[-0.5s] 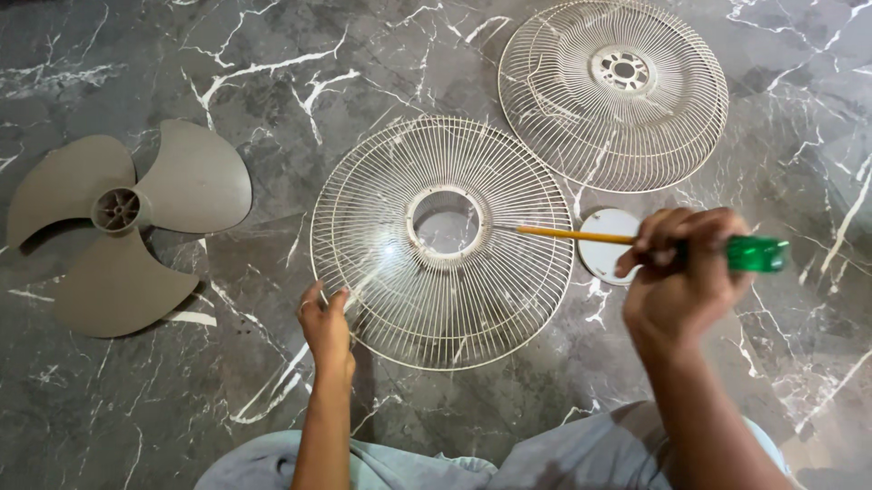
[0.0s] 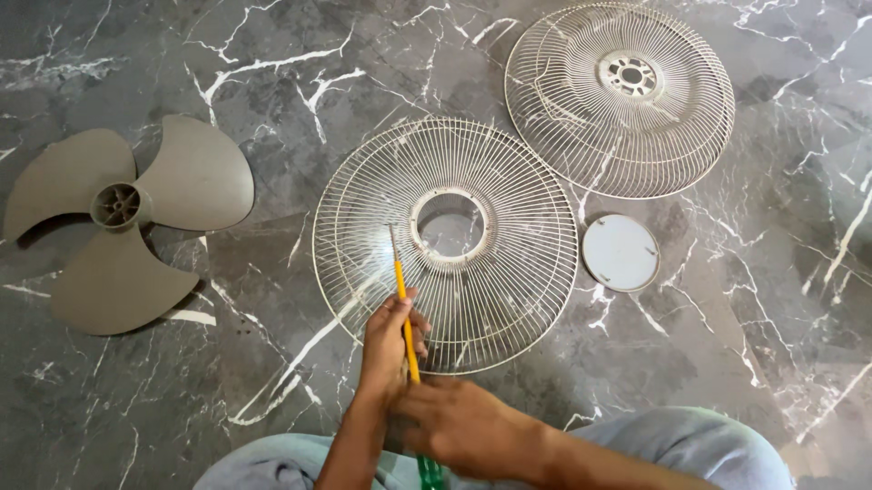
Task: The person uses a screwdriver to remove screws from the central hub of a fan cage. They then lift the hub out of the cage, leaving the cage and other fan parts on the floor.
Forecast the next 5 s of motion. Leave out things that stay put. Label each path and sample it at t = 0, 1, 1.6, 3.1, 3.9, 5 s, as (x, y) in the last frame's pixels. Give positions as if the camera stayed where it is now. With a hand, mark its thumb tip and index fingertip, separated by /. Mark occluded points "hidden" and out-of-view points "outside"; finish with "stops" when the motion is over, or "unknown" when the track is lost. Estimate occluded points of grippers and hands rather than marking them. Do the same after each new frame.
screwdriver with yellow shaft and green handle: (413, 365) (549, 255) (563, 280) (547, 273) (544, 238) (469, 285)
left hand: (407, 297)/(419, 289) (434, 311)/(408, 274) (433, 310)/(408, 274) (431, 307)/(408, 270) (429, 305)/(405, 269) (349, 296)/(328, 293)
right hand: (431, 448)/(399, 437) (560, 262)/(548, 248) (580, 289)/(558, 279) (567, 289)/(548, 275) (546, 257)/(545, 240) (461, 299)/(464, 275)

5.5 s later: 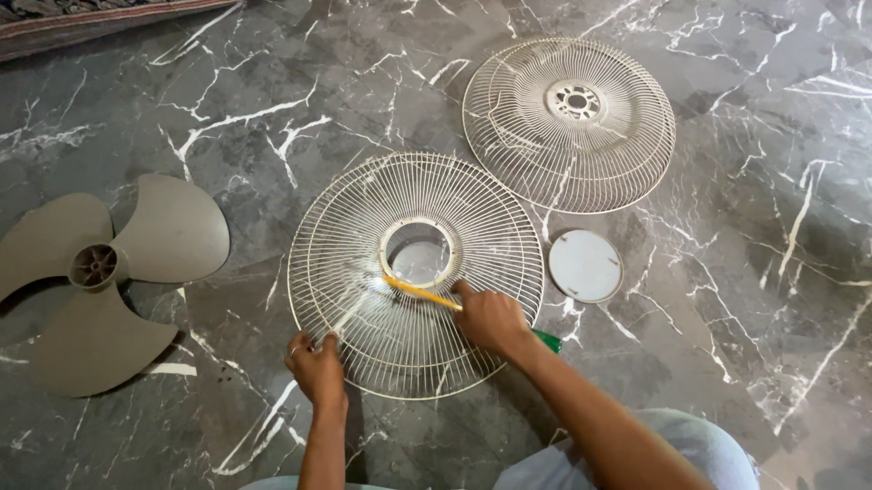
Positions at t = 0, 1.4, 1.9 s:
screwdriver with yellow shaft and green handle: (458, 308) (473, 297) (466, 268)
white wire fan cage with large open center ring: (417, 269) (395, 270) (360, 210)
left hand: (331, 334)/(305, 330) (306, 331)/(284, 325) (256, 350)/(286, 323)
right hand: (457, 314)/(459, 291) (454, 300)/(472, 303) (458, 275)/(472, 284)

